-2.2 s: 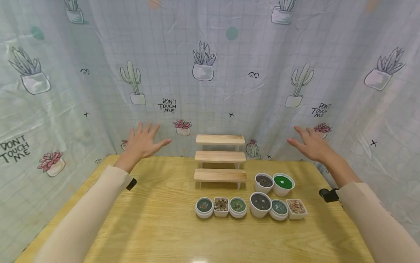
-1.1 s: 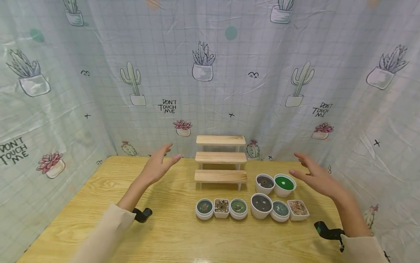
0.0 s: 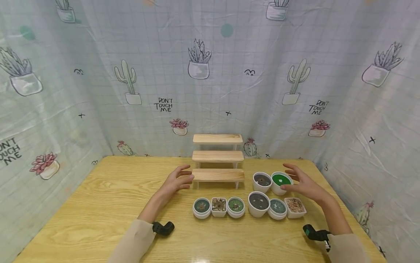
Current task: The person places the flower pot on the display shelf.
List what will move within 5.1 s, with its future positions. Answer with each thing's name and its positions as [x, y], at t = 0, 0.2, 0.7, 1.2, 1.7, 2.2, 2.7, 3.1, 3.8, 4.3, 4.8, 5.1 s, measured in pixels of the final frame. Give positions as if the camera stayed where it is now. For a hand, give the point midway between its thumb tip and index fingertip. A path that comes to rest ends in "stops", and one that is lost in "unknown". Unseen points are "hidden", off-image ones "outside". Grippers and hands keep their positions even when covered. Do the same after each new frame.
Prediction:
white pot with bright green filling: [281, 183] [281, 183] [281, 183] [281, 183] [283, 180] [284, 176] [282, 172] [278, 170] [269, 170] [264, 167] [258, 162] [254, 160]
right hand: [282, 175] [282, 177] [279, 178] [278, 180] [281, 176] [282, 173] [280, 168] [276, 167] [267, 166] [262, 163] [256, 158] [253, 156]

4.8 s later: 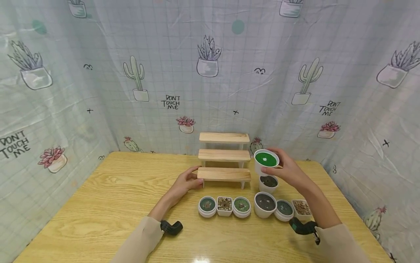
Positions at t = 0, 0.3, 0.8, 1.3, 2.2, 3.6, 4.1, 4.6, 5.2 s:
white pot with bright green filling: [266, 162] [263, 160] [257, 157] [253, 155] [244, 150] [229, 135] [222, 131] [216, 128] [212, 129]
right hand: [264, 158] [260, 157] [255, 153] [251, 151] [241, 146] [226, 131] [219, 127] [214, 124] [210, 125]

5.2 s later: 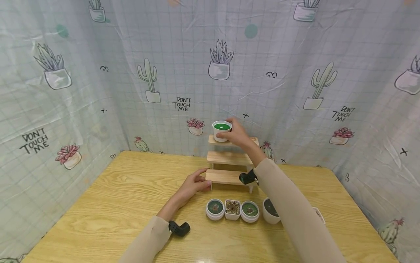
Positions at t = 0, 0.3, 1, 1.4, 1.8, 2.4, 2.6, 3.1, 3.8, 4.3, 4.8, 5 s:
right hand: [220, 127] [220, 128] [221, 128] [221, 130] [222, 131] [228, 134] [232, 136] [240, 141] [249, 155] [264, 163] [275, 167] [276, 170]

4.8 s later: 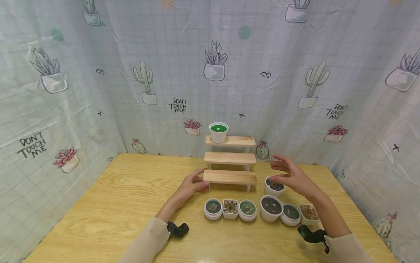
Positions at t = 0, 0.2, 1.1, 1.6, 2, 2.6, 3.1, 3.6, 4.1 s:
right hand: [271, 166] [273, 169] [274, 175] [272, 182] [270, 184] stops

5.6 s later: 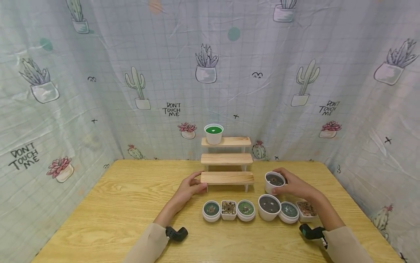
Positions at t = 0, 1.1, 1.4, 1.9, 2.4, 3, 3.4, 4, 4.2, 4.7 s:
white pot with gray filling and brown center: [274, 183] [274, 180] [273, 179] [272, 180] [271, 181] [270, 181] [270, 180] [270, 178] [271, 177] [271, 168]
right hand: [271, 182] [270, 178] [269, 178] [268, 178] [267, 179] [266, 179] [266, 178] [267, 176] [267, 175] [266, 166]

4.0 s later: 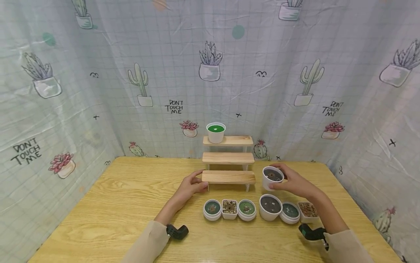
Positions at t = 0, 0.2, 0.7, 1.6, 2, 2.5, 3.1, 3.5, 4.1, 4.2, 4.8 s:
white pot with gray filling and brown center: [272, 178] [273, 177] [273, 169] [248, 131] [242, 126] [241, 129] [240, 133] stops
right hand: [269, 176] [269, 175] [268, 166] [244, 130] [238, 124] [238, 126] [238, 130] [238, 129] [243, 130] [246, 132] [264, 150]

